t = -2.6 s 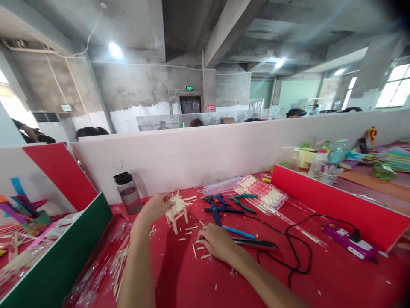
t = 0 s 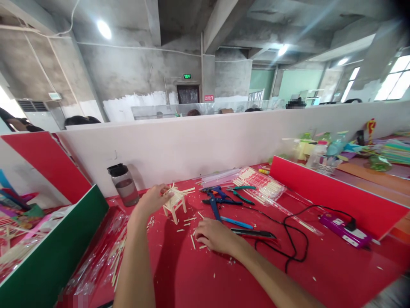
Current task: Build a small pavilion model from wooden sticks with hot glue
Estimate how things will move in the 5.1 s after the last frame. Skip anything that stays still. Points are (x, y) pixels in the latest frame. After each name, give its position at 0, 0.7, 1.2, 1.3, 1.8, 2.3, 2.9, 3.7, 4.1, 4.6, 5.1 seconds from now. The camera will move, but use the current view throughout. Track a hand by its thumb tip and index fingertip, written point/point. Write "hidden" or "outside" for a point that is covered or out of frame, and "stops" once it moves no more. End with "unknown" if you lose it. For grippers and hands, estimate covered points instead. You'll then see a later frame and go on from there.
wooden stick pavilion model: (174, 201) (173, 202) (171, 203) (171, 203) (171, 203) (169, 202) (167, 202) (168, 192) stops
short wooden stick: (180, 230) (179, 231) (179, 231) (180, 226) (191, 208) (183, 228) (181, 227) (194, 213) (194, 215) stops
left hand: (173, 193)/(170, 191) (172, 193)/(171, 193) (172, 194)/(172, 194) (172, 194)/(172, 195) (169, 193)/(170, 196) (168, 192)/(168, 191) (164, 189)/(162, 188) (182, 217)/(191, 224) (184, 218)/(191, 223) (186, 221)/(192, 224) (189, 223)/(192, 222)
right hand: (197, 240)/(197, 241) (181, 232)/(181, 230) (183, 230)/(181, 230) (180, 225)/(179, 226) (191, 206)/(189, 211) (185, 226)/(182, 228) (186, 225)/(184, 227) (204, 213)/(201, 213) (200, 214)/(199, 217) (200, 216)/(200, 219) (198, 218)/(197, 222)

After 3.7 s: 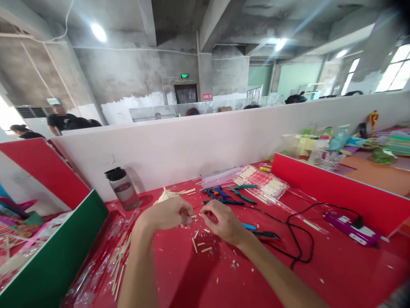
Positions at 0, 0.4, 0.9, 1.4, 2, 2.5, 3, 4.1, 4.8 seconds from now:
short wooden stick: (194, 216) (195, 218) (195, 219) (193, 221) (192, 221) (193, 218) (192, 220) (188, 227) hidden
left hand: (182, 221)/(191, 228) (184, 222)/(192, 226) (186, 224)/(193, 228) (189, 226)/(192, 226) (181, 224)/(189, 230) (178, 223)/(192, 222) (178, 223)/(187, 226) (178, 226)/(183, 231) (158, 191)/(156, 188)
right hand: (204, 215)/(202, 215) (200, 217)/(199, 220) (200, 218)/(200, 222) (198, 221)/(197, 225) (196, 222)/(195, 224) (200, 218)/(198, 220) (199, 220)/(196, 221) (190, 231)/(190, 230) (185, 258)/(182, 261)

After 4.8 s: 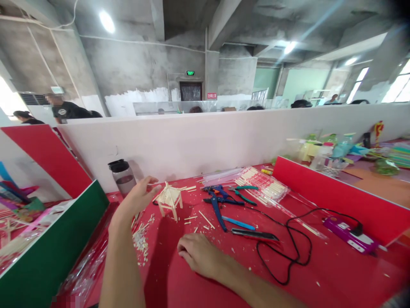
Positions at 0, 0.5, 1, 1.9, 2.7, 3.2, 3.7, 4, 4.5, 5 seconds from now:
blue hot glue gun: (215, 190) (215, 190) (215, 190) (210, 180) (204, 193) (209, 191) (206, 196) (202, 200) stops
left hand: (161, 185)/(158, 182) (172, 188)/(174, 190) (175, 195)/(173, 188) (172, 190)/(168, 195) (171, 191)/(169, 195) (170, 194)/(176, 190) (173, 193)/(176, 189) stops
right hand: (183, 253)/(181, 255) (178, 255)/(178, 259) (191, 229)/(188, 231) (215, 185)/(215, 179) (201, 198)/(201, 202) (205, 197)/(206, 199) (201, 202)/(207, 203) (197, 206)/(204, 207) stops

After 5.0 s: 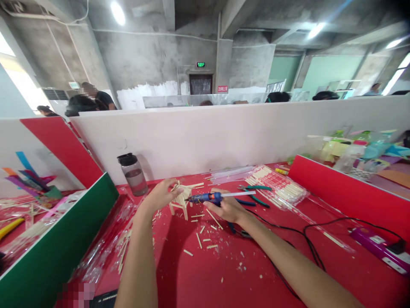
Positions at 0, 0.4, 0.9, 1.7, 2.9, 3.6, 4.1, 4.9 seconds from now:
left hand: (183, 188)/(180, 185) (183, 188)/(181, 184) (183, 188)/(181, 185) (184, 189)/(181, 185) (183, 189)/(181, 185) (178, 186)/(177, 175) (181, 189)/(179, 183) (181, 189)/(180, 184)
right hand: (204, 202)/(214, 206) (205, 203)/(215, 206) (207, 201)/(213, 202) (204, 201)/(212, 203) (203, 199)/(209, 205) stops

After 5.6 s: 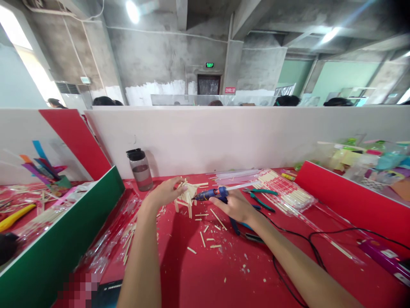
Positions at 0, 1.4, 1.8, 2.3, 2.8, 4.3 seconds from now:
blue hot glue gun: (217, 194) (217, 195) (216, 198) (214, 209) (223, 187) (225, 192)
right hand: (210, 198)/(212, 202) (211, 199)/(216, 203) (212, 202)/(217, 208) (214, 211)/(219, 218) (222, 192)/(224, 198) (232, 200)/(232, 198)

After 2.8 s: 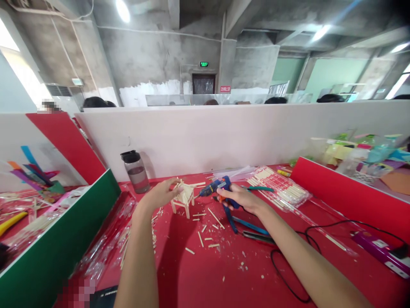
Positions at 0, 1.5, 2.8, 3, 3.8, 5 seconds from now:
right hand: (218, 191)/(220, 197) (229, 198)/(229, 197) (233, 195)/(231, 195) (234, 195)/(230, 197) (224, 199)/(221, 199) (194, 250)/(193, 252)

